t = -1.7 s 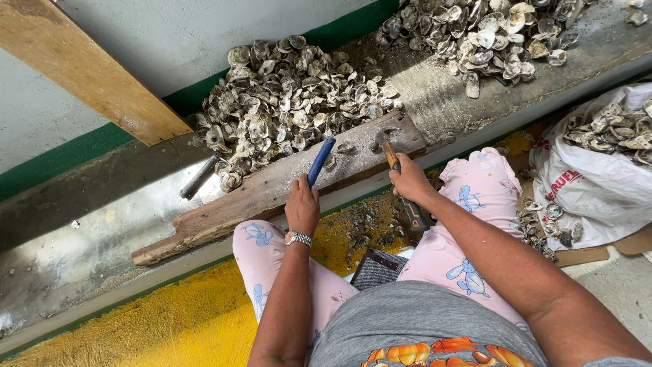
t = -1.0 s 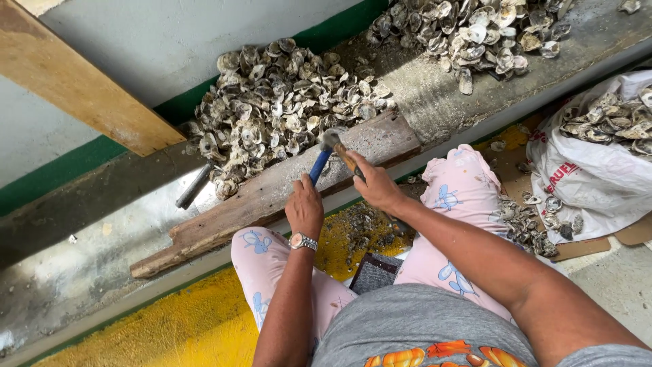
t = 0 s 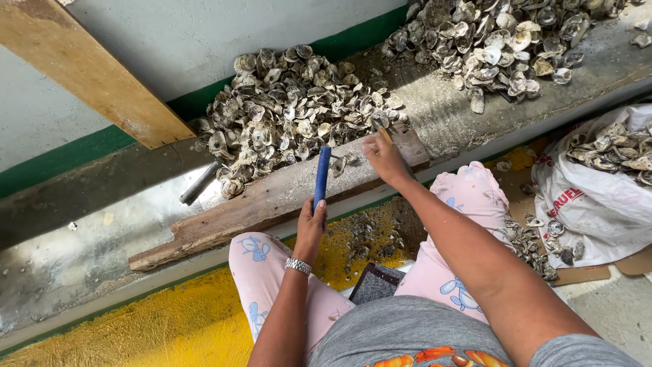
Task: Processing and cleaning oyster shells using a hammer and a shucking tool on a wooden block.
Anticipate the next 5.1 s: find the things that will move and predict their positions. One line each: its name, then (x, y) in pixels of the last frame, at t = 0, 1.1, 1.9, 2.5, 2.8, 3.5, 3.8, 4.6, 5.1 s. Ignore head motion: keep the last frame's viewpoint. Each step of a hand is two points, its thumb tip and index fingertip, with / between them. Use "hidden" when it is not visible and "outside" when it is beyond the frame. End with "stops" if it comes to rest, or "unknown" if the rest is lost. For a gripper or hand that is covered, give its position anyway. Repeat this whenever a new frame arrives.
claw hammer with orange and black handle: (387, 139) (400, 156) (400, 156) (398, 157) (396, 148) (387, 154) stops
blue-handled shucking tool: (322, 176) (290, 171) (278, 173) (330, 170) (333, 172) (332, 174) (337, 173) (330, 170) (321, 182)
small pale oyster shell: (338, 165) (641, 83) hidden hidden hidden hidden hidden hidden hidden
dark gray oyster shell: (352, 159) (352, 159) (352, 159) (352, 159) (352, 159) (352, 159) (352, 159) (386, 161) hidden
left hand: (322, 202)/(324, 199) (302, 190)/(293, 188) (288, 191)/(286, 192) (328, 192)/(318, 183) (330, 192)/(319, 184) (329, 197)/(318, 185) (332, 197)/(323, 184) (331, 194)/(321, 182) (323, 207)/(316, 205)
right hand: (363, 150)/(368, 143) (567, 99)/(560, 107) (327, 192)/(321, 176) (398, 174)/(411, 163) (393, 165)/(398, 168) (387, 178)/(392, 178) (386, 162)/(389, 166) (389, 161)/(391, 155) (443, 125)/(440, 126)

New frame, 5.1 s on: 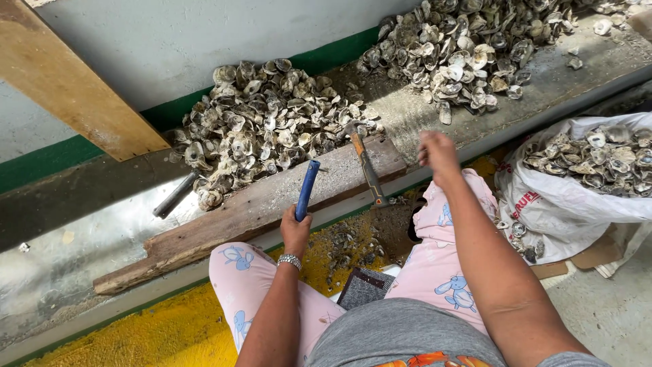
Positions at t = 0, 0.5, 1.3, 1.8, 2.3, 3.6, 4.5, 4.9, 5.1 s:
blue-handled shucking tool: (307, 190) (300, 189) (289, 201) (281, 202) (281, 199) (243, 191) (283, 187) (295, 193) (297, 193)
gray-beige oyster shell: hidden hidden hidden hidden hidden (262, 139) (304, 186) stops
left hand: (309, 214)/(301, 212) (306, 214)/(297, 210) (296, 227)/(288, 227) (289, 227)/(282, 229) (287, 223)/(279, 223) (264, 204)/(262, 208) (284, 203)/(282, 210) (291, 206)/(286, 216) (293, 206)/(287, 215)
right hand: (421, 135)/(419, 136) (369, 195)/(374, 192) outside outside unknown

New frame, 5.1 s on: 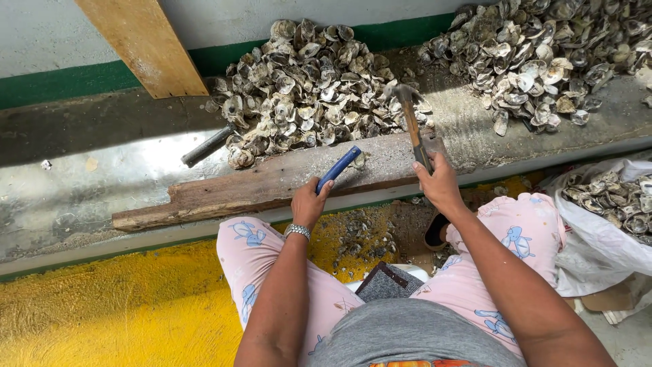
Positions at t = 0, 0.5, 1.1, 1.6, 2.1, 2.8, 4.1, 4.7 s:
claw hammer with orange and black handle: (418, 145) (404, 164) (392, 172) (411, 161) (408, 155) stops
blue-handled shucking tool: (338, 169) (343, 169) (343, 169) (346, 174) (355, 170) (355, 170) (333, 158) (300, 148)
gray-beige oyster shell: (360, 161) (360, 161) (360, 161) (360, 161) (388, 174) (391, 172) hidden hidden
left hand: (333, 182)/(322, 189) (336, 185)/(323, 190) (337, 185)/(323, 190) (341, 188)/(330, 193) (348, 189)/(337, 190) (347, 188)/(336, 188) (329, 174)/(321, 181) (303, 166)/(308, 179)
right hand: (414, 165)/(424, 158) (407, 188)/(414, 158) (407, 200)/(408, 170) (407, 173)/(416, 162) (389, 175)/(392, 166) (393, 173)/(396, 167) (575, 138)/(563, 139) (393, 170)/(389, 168)

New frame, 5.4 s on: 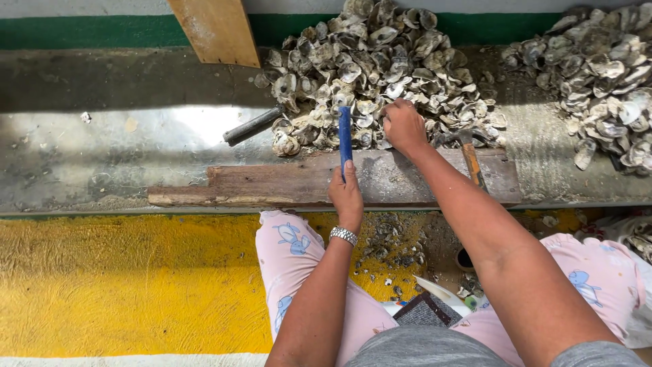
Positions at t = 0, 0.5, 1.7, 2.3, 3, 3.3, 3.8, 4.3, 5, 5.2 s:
claw hammer with orange and black handle: (475, 170) (475, 170) (472, 177) (489, 172) (450, 199) (449, 201) (479, 179) (484, 174) stops
blue-handled shucking tool: (345, 141) (345, 139) (387, 168) (396, 187) (395, 183) (395, 182) (400, 185) (420, 195) (372, 168) (365, 169)
mottled oyster shell: hidden hidden (419, 188) (419, 188) (419, 188) (419, 188) (419, 188) (450, 195) (442, 193) (520, 193)
left hand: (348, 162)/(356, 178) (348, 161)/(353, 175) (381, 185)/(371, 193) (387, 202)/(372, 206) (386, 201)/(369, 202) (386, 201)/(369, 201) (390, 205)/(374, 205) (408, 215)/(388, 212) (376, 193)/(363, 194) (370, 195)/(360, 197)
right hand: (387, 121)/(385, 113) (377, 118)/(374, 112) (464, 201)/(471, 182) (475, 204)/(486, 196) (456, 225)/(463, 206) (460, 223)/(465, 213) (467, 186)/(474, 188) (445, 185)/(452, 201) (444, 193)/(449, 201) (516, 185)/(513, 184)

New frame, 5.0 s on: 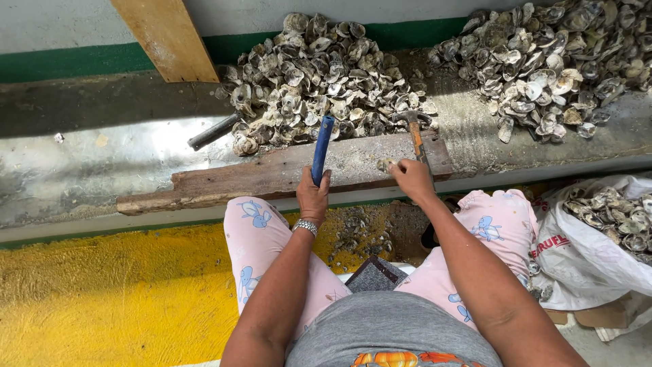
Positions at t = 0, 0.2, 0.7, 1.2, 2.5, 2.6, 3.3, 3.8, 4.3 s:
claw hammer with orange and black handle: (420, 151) (420, 151) (420, 151) (420, 151) (420, 151) (420, 151) (423, 142) (441, 112) (401, 149)
blue-handled shucking tool: (322, 149) (317, 151) (307, 158) (315, 161) (265, 141) (267, 140) (343, 146) stops
mottled oyster shell: (385, 164) (441, 149) hidden hidden hidden hidden hidden hidden hidden
white and gray oyster shell: hidden hidden hidden hidden (307, 109) (312, 106) (363, 145) stops
left hand: (328, 170)/(318, 173) (325, 173)/(316, 177) (315, 184)/(303, 182) (313, 182)/(300, 178) (288, 149)/(289, 159) (290, 150)/(290, 160) (340, 170)/(331, 169) (340, 161)/(332, 167) (338, 160)/(331, 167)
right hand: (392, 168)/(399, 177) (446, 149)/(445, 150) (408, 178)/(416, 159) (396, 177)/(393, 156) (320, 119)/(324, 112) (324, 116)/(323, 108) (416, 162)/(434, 146) (427, 144)/(433, 142) (405, 179)/(414, 159)

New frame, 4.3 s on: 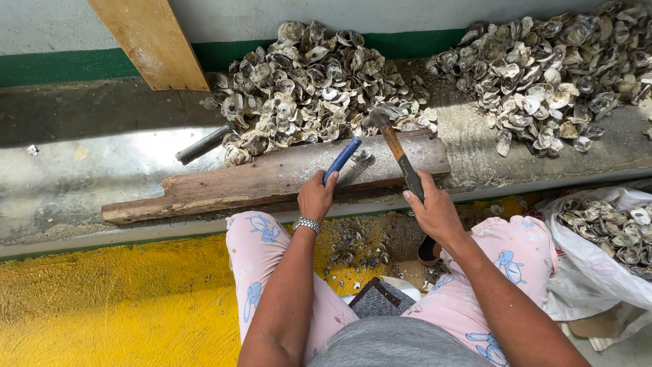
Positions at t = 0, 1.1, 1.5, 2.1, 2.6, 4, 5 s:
claw hammer with orange and black handle: (403, 163) (379, 176) (422, 155) (420, 154) (420, 154) (406, 167) (419, 153)
blue-handled shucking tool: (341, 160) (349, 175) (345, 164) (365, 183) (347, 161) (355, 167) (360, 171)
white and gray oyster shell: (362, 156) (362, 156) (362, 156) (388, 168) (376, 165) stops
left hand: (336, 173)/(327, 179) (344, 183)/(331, 188) (340, 177)/(334, 183) (354, 193)/(347, 185) (339, 174)/(337, 178) (347, 181)/(339, 186) (349, 183)/(347, 191)
right hand: (407, 193)/(415, 173) (390, 193)/(395, 180) (412, 165)/(416, 168) (396, 170)/(396, 167) (393, 172)/(398, 160) (415, 199)/(425, 173) (412, 164)/(424, 158)

